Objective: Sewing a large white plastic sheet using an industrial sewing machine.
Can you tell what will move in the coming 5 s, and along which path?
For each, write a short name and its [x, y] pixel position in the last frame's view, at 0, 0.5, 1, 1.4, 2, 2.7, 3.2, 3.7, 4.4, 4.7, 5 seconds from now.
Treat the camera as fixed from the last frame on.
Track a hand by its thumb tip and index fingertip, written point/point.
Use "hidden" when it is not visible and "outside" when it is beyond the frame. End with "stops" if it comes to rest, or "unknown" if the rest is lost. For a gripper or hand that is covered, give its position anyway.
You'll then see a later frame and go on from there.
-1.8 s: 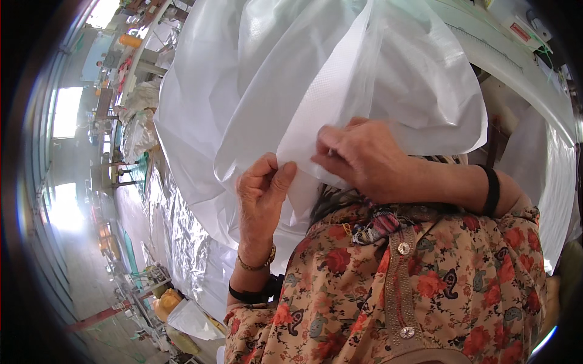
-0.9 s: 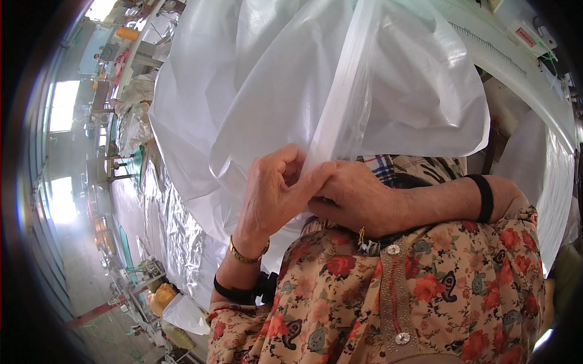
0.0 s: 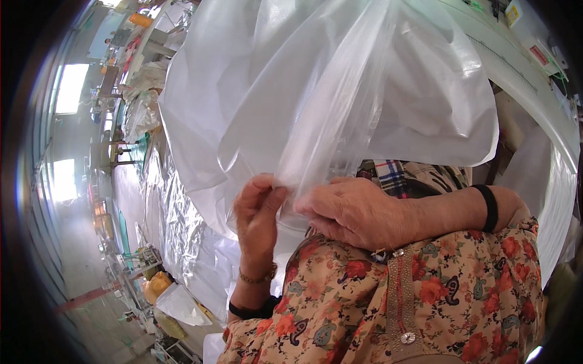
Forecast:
large white plastic sheet: [310, 96] [299, 104] [284, 108] [286, 103] [308, 101] [336, 74] [266, 83] [232, 127] [232, 113] [230, 83] [246, 16]
left hand: [284, 192]/[284, 185] [287, 185]/[282, 187] [213, 130]/[217, 128] [228, 167]/[234, 177] [297, 206]/[306, 202] [289, 204]/[293, 203] [280, 209]/[292, 206] [292, 214]/[317, 174] [317, 173]/[331, 168] [253, 142]/[251, 153] [261, 143]/[262, 139]
right hand: [315, 224]/[306, 210] [316, 220]/[320, 212] [314, 203]/[317, 197] [318, 209]/[321, 202] [309, 235]/[311, 225] [454, 180]/[455, 183] [417, 202]/[420, 195] [351, 188]/[318, 174] [357, 200]/[331, 187] [371, 96]/[390, 55] [257, 80]/[244, 72]

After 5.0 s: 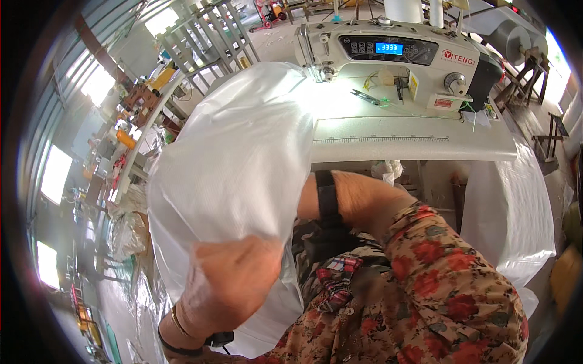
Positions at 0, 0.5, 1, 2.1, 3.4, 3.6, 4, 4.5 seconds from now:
large white plastic sheet: [232, 173] [240, 204] [248, 235] [249, 195] [253, 175] [257, 170] [252, 165] [239, 165]
left hand: [269, 258]/[270, 256] [299, 277]/[297, 280] [309, 278]/[309, 284] [302, 274]/[297, 259] [307, 274]/[313, 267] [309, 269]/[312, 262] [308, 238]/[307, 237] [311, 197]/[311, 199]
right hand: [242, 215]/[230, 209] [330, 240]/[332, 235] [323, 261]/[314, 260] [302, 254]/[305, 245] [315, 143]/[320, 125] [313, 137]/[325, 119] [314, 137]/[322, 116] [311, 138]/[315, 110]

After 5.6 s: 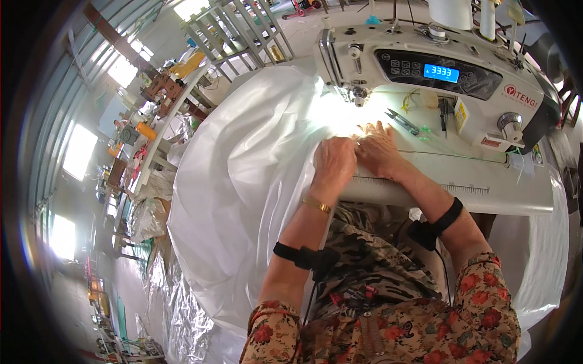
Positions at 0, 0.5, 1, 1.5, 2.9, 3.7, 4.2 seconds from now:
large white plastic sheet: [241, 196] [250, 184] [247, 177] [241, 175] [237, 206] [278, 188] [250, 217]
left hand: [348, 148]/[344, 152] [347, 164]/[343, 166] [343, 148]/[339, 149] [345, 137]/[343, 141] [352, 141]/[353, 141] [234, 159]/[226, 165] [104, 245]/[98, 251]
right hand: [355, 146]/[356, 141] [363, 145]/[358, 141] [362, 149]/[356, 143] [361, 149]/[358, 144] [360, 140]/[360, 130] [358, 150]/[351, 137] [389, 125]/[388, 121]

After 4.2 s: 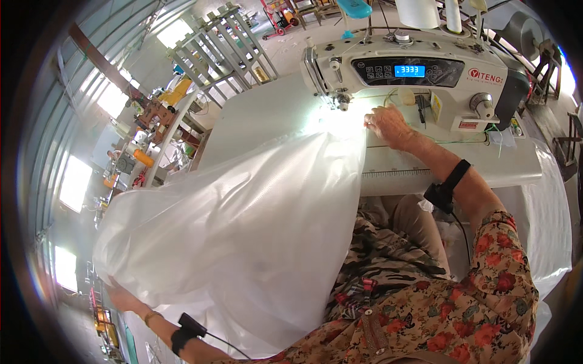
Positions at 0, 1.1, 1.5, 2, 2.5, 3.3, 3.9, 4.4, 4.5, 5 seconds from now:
large white plastic sheet: [251, 232] [244, 249] [208, 252] [203, 256] [266, 243] [267, 243] [270, 241] [281, 235] stops
left hand: [110, 278]/[104, 285] [295, 319]/[276, 316] [190, 336]/[168, 338] unknown
right hand: [365, 129]/[363, 126] [301, 282]/[289, 276] [255, 250]/[244, 235] [299, 264]/[297, 268] [349, 254]/[344, 255] [352, 239]/[348, 231] [338, 276]/[344, 270] [339, 286]/[336, 282] [343, 287]/[339, 281] [357, 255]/[361, 250]

